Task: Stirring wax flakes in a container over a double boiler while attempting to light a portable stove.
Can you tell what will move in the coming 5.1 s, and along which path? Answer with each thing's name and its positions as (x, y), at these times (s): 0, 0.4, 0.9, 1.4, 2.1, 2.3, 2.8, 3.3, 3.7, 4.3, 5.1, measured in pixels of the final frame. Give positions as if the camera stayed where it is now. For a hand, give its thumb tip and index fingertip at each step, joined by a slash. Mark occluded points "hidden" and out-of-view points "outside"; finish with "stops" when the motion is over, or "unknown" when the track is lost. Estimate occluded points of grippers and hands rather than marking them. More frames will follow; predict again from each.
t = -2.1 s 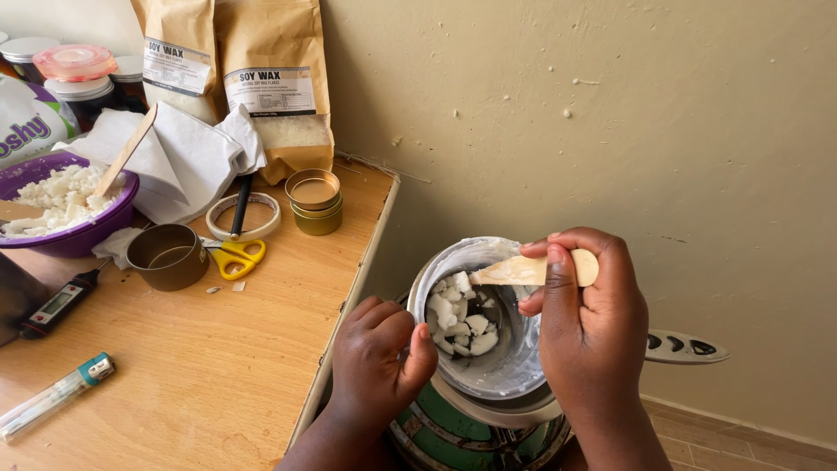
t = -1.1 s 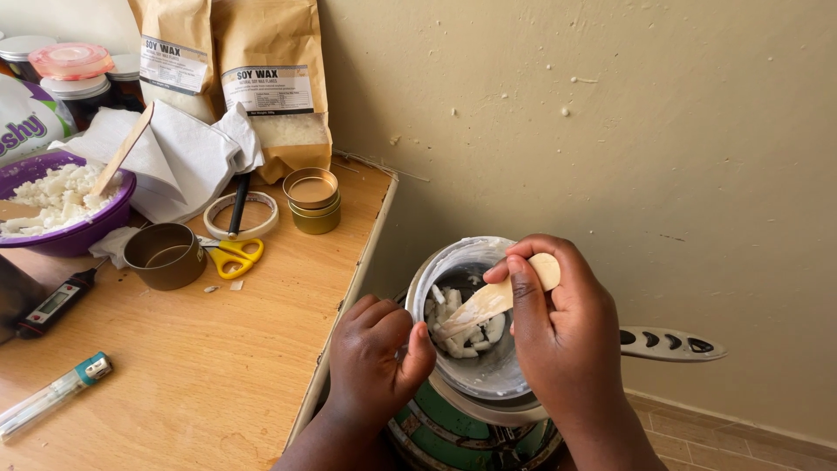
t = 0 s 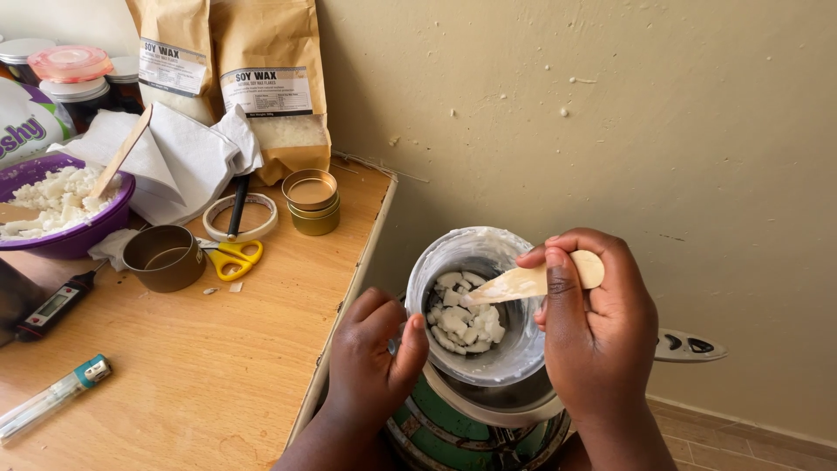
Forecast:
clear plastic measuring jug with wax flakes: (477, 306) (474, 305) (485, 322) (486, 325) (488, 317) stops
flat wooden stirring stick: (534, 280) (536, 283) (521, 292) (522, 292) (528, 292) (512, 296) (507, 304) (526, 278) (507, 294) (504, 295) (518, 305)
left hand: (417, 314)/(397, 345) (406, 309)/(401, 325) (417, 316)/(411, 322) (425, 323)/(414, 328) (432, 326)/(416, 329) (432, 326)/(415, 330) (432, 321)/(417, 325) (433, 327)/(420, 325) (429, 322)/(415, 325) (434, 319)/(408, 330) (432, 325)/(406, 343)
right hand: (559, 254)/(550, 252) (556, 255)/(547, 250) (540, 259)/(529, 258) (543, 257)/(530, 254) (541, 264)/(527, 255) (537, 264)/(520, 259) (509, 279)/(498, 273) (539, 263)/(523, 250) (528, 264)/(508, 265) (515, 272)/(498, 262) (524, 278)/(505, 262)

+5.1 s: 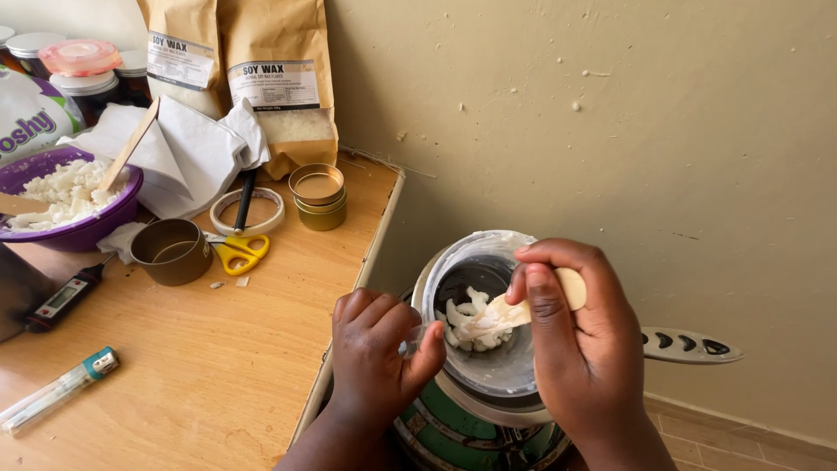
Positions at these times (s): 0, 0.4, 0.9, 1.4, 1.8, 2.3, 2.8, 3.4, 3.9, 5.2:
flat wooden stirring stick: (530, 304) (516, 309) (546, 291) (524, 302) (563, 287) (557, 295) (550, 290) (541, 294) (537, 297) (526, 300)
left hand: (439, 322)/(413, 340) (437, 321)/(413, 341) (436, 322)/(411, 346) (438, 324)/(412, 345) (438, 324)/(417, 336) (430, 318)/(414, 339) (426, 314)/(419, 330) (428, 312)/(423, 268) (453, 340)/(432, 278) (435, 334)/(429, 279)
right hand: (537, 276)/(517, 259) (512, 283)/(493, 267) (583, 265)/(568, 247) (525, 276)/(509, 261) (602, 257)/(587, 244) (586, 251)/(570, 239) (578, 245)/(565, 240) (578, 246)/(566, 245) (572, 248)/(562, 250) (563, 251)/(552, 251)

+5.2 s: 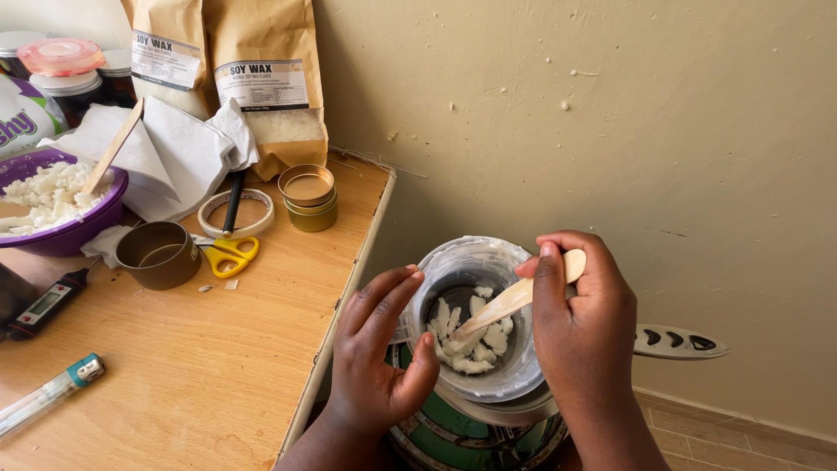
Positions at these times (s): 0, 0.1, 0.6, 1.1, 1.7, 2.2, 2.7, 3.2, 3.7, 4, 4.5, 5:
left hand: (425, 334)/(419, 279) (425, 332)/(416, 276) (429, 331)/(421, 277) (433, 325)/(430, 276) (431, 318)/(434, 268) (434, 319)/(438, 268) (432, 320)/(421, 276) (428, 318)/(421, 273) (408, 310)/(408, 279) (410, 316)/(405, 320) (419, 331)/(410, 335) (369, 281)/(378, 317)
right hand: (552, 249)/(541, 250) (552, 251)/(540, 251) (523, 257)/(518, 251) (525, 253)/(524, 252) (520, 251)/(523, 252) (527, 249)/(529, 249) (532, 250)/(531, 250) (531, 249)/(531, 251) (539, 252)/(531, 249) (536, 254)/(527, 251) (535, 259)/(525, 253) (515, 271)/(507, 257)

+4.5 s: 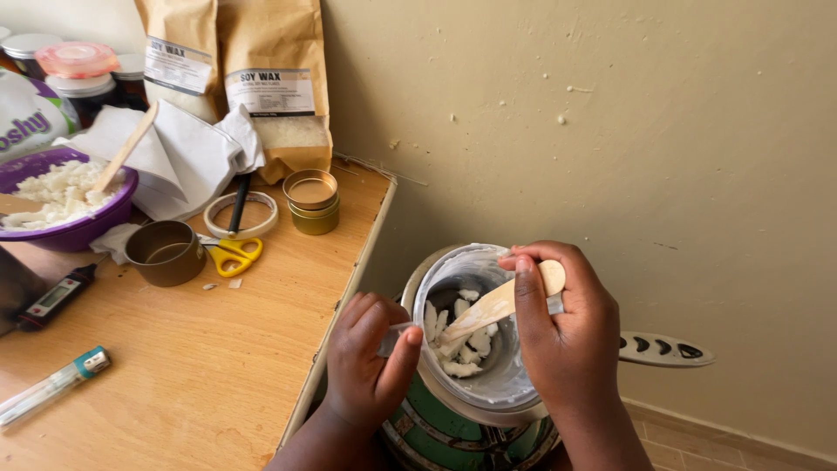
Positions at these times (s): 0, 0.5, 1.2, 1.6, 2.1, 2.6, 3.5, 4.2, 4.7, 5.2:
clear plastic measuring jug with wax flakes: (480, 326) (468, 311) (470, 312) (488, 320) (487, 326) (488, 325) (485, 322) (484, 316) stops
flat wooden stirring stick: (500, 304) (494, 301) (482, 303) (500, 295) (490, 300) (504, 293) (494, 313) (549, 294) (524, 290) (510, 283)
left hand: (416, 327)/(408, 332) (370, 279)/(378, 315) (401, 291)/(390, 312) (432, 320)/(410, 335) (437, 325)/(412, 342) (433, 322)/(410, 342) (427, 316)/(407, 338) (422, 312)/(400, 339) (415, 307)/(398, 336) (413, 309)/(399, 338)
right hand: (528, 261)/(518, 255) (508, 271)/(502, 258) (496, 276)/(482, 268) (514, 273)/(504, 265) (504, 274)/(494, 270) (512, 274)/(506, 271) (501, 288)/(493, 290) (561, 277)/(552, 273) (545, 270)/(533, 274) (526, 276)/(510, 276)

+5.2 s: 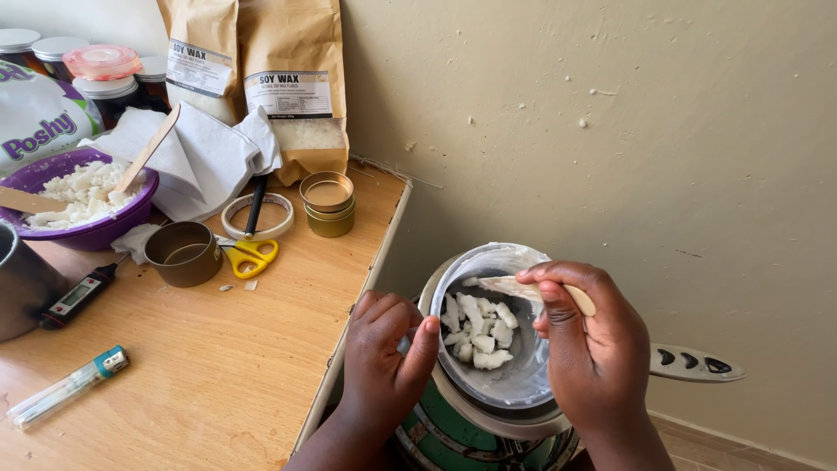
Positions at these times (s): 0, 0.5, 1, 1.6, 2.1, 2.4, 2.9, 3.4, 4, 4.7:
flat wooden stirring stick: (535, 292) (532, 309) (544, 300) (534, 321) (562, 308) (534, 337) (556, 320) (566, 300) (532, 305) (557, 310)
right hand: (552, 285)/(535, 285) (549, 291)/(535, 292) (557, 287)/(541, 283) (543, 298)/(529, 302) (564, 305)/(550, 298) (544, 316)/(528, 317) (544, 313)/(534, 313) (575, 289)/(560, 284) (567, 281)/(552, 282) (575, 286)/(563, 281)

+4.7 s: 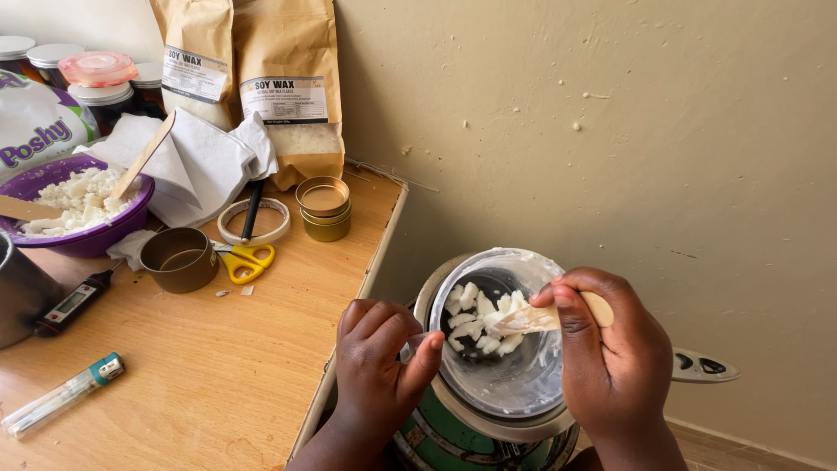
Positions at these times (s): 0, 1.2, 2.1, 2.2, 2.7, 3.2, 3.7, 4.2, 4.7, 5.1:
clear plastic measuring jug with wax flakes: (501, 332) (500, 330) (501, 326) (504, 323) (511, 323) (514, 327) stops
left hand: (439, 331)/(419, 345) (444, 335)/(412, 355) (432, 325)/(431, 302) (424, 323)/(430, 302) (441, 324)/(443, 291) (443, 335)/(436, 273) (440, 331)/(436, 272) (446, 329)/(453, 287) stops
right hand: (569, 291)/(557, 286) (578, 272)/(564, 261) (558, 274)/(548, 281) (560, 274)/(552, 281) (569, 278)/(557, 287) (568, 279)/(557, 290) (568, 277)/(557, 290) (568, 281)/(561, 290) (568, 281)/(565, 301) (567, 283)/(562, 298)

